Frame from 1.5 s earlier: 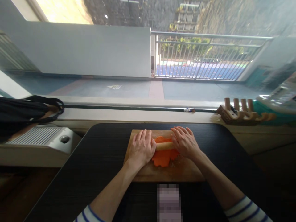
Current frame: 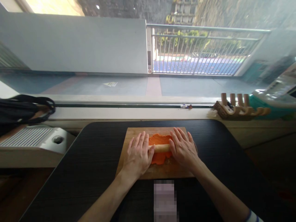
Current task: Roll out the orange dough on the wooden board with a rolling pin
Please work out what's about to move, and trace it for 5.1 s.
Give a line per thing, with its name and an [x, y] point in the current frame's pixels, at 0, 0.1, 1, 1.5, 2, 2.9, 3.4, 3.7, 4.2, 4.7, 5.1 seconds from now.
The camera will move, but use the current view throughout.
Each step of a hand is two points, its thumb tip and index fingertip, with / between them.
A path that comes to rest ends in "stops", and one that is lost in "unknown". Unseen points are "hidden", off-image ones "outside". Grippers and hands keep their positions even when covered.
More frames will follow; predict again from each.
wooden rolling pin: [161, 149] [161, 150] [159, 140] [160, 144] [160, 141] [160, 142] [160, 141] [159, 139] [160, 142] [160, 141] [159, 138]
left hand: [152, 146]/[148, 135] [153, 149]/[148, 137] [152, 132]/[146, 124] [153, 140]/[147, 130] [151, 135]/[146, 128] [152, 139]/[147, 131] [151, 136]/[147, 129] [150, 131]/[146, 125] [151, 138]/[147, 131] [151, 136]/[147, 129] [150, 130]/[147, 124]
right hand: [171, 140]/[170, 132] [172, 143]/[171, 134] [168, 127]/[166, 120] [170, 134]/[168, 126] [167, 128]/[166, 121] [168, 130]/[167, 124] [168, 128]/[166, 122] [167, 125]/[165, 121] [169, 130]/[168, 124] [168, 129]/[167, 123] [168, 125]/[166, 121]

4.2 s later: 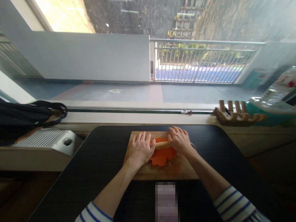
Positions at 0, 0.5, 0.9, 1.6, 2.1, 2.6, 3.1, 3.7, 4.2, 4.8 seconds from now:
wooden rolling pin: [162, 146] [162, 144] [161, 142] [162, 149] [160, 143] [161, 144] [161, 149] [159, 145] [160, 145] [161, 154]
left hand: [154, 141]/[150, 135] [153, 139]/[150, 133] [153, 133]/[149, 128] [156, 149]/[151, 138] [154, 139]/[148, 131] [158, 144]/[149, 133] [163, 160]/[152, 141] [164, 159]/[152, 136] [163, 158]/[154, 138] [151, 160]/[150, 150]
right hand: [170, 134]/[169, 129] [170, 133]/[169, 128] [169, 129]/[168, 126] [172, 141]/[171, 135] [167, 131]/[165, 126] [168, 131]/[166, 127] [172, 139]/[170, 134] [166, 132]/[165, 126] [167, 132]/[165, 126] [175, 148]/[173, 140]

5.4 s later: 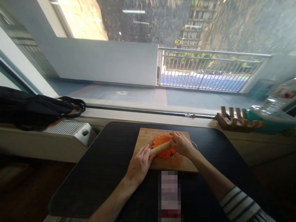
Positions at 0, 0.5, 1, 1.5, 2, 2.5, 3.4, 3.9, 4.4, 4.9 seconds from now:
wooden rolling pin: [160, 148] [157, 144] [157, 144] [157, 143] [156, 139] [157, 140] [162, 137] [163, 135] [164, 137] [162, 138]
left hand: [154, 155]/[152, 151] [150, 143]/[145, 135] [150, 145]/[147, 136] [151, 140]/[146, 133] [149, 130]/[145, 125] [151, 137]/[149, 134] [157, 138]/[155, 133] [157, 131]/[155, 128] [158, 137]/[156, 131] [162, 146]/[156, 130]
right hand: [172, 138]/[169, 135] [162, 130]/[160, 125] [164, 134]/[163, 128] [165, 132]/[164, 128] [165, 129]/[164, 127] [165, 131]/[164, 129] [171, 135]/[170, 134] [169, 129]/[168, 128] [171, 136]/[171, 130] [170, 138]/[171, 131]

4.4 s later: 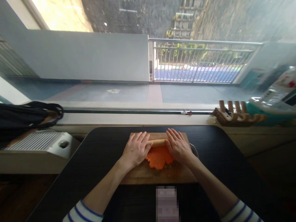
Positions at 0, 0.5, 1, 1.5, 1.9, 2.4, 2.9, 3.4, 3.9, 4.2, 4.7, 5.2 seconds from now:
wooden rolling pin: [158, 143] [157, 144] [155, 142] [157, 142] [157, 140] [157, 141] [159, 148] [157, 140] [159, 142] [158, 145] [159, 152] [160, 157]
left hand: [151, 144]/[149, 136] [157, 154]/[148, 135] [157, 155]/[149, 135] [153, 143]/[149, 135] [153, 138]/[149, 133] [153, 138]/[150, 133] [152, 153]/[151, 143] [152, 137]/[149, 132] [152, 141]/[149, 135] [153, 148]/[148, 140] [152, 157]/[149, 146] [148, 164]/[150, 157]
right hand: [167, 141]/[166, 133] [165, 144]/[167, 134] [163, 138]/[165, 132] [163, 139]/[165, 132] [163, 136]/[164, 130] [163, 136]/[164, 130] [167, 154]/[168, 141] [163, 137]/[165, 130] [164, 141]/[165, 133] [166, 148]/[166, 138] [170, 159]/[168, 147] [174, 159]/[170, 155]

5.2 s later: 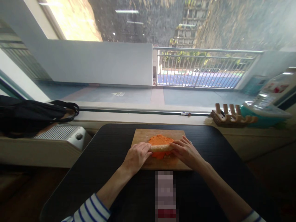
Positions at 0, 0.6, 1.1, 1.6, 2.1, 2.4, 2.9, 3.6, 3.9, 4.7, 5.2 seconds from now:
wooden rolling pin: [160, 148] [159, 149] [159, 143] [160, 143] [159, 148] [158, 150] [160, 146] [160, 143] [160, 146] [160, 143] [159, 142]
left hand: [150, 153]/[152, 148] [156, 150]/[152, 141] [156, 139]/[151, 132] [156, 139]/[151, 132] [157, 149]/[152, 137] [157, 153]/[152, 139] [157, 143]/[151, 134] [157, 137]/[152, 130] [157, 143]/[152, 135] [156, 135]/[152, 129] [156, 131]/[152, 126]
right hand: [172, 150]/[169, 147] [167, 142]/[166, 141] [165, 134]/[165, 131] [166, 134]/[165, 131] [167, 142]/[167, 137] [168, 147]/[168, 140] [167, 138]/[167, 134] [167, 134]/[166, 130] [168, 139]/[167, 134] [168, 134]/[167, 130] [168, 132]/[167, 128]

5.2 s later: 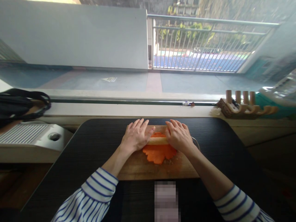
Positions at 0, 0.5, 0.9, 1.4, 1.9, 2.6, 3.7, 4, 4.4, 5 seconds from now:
wooden rolling pin: [157, 141] [157, 139] [158, 135] [157, 141] [158, 149] [158, 149] [158, 140] [158, 139] stops
left hand: [153, 129]/[147, 121] [153, 125]/[148, 118] [154, 119]/[148, 117] [154, 131]/[148, 124] [154, 147]/[145, 133] [152, 142]/[145, 130] [152, 125]/[146, 118] [152, 124]/[146, 117] [152, 123]/[146, 117] [152, 120]/[146, 115]
right hand: [168, 129]/[166, 123] [168, 126]/[166, 121] [168, 122]/[167, 120] [168, 131]/[167, 126] [169, 146]/[168, 136] [168, 143]/[168, 133] [168, 128]/[166, 121] [168, 127]/[165, 121] [168, 126]/[165, 120] [168, 124]/[166, 119]

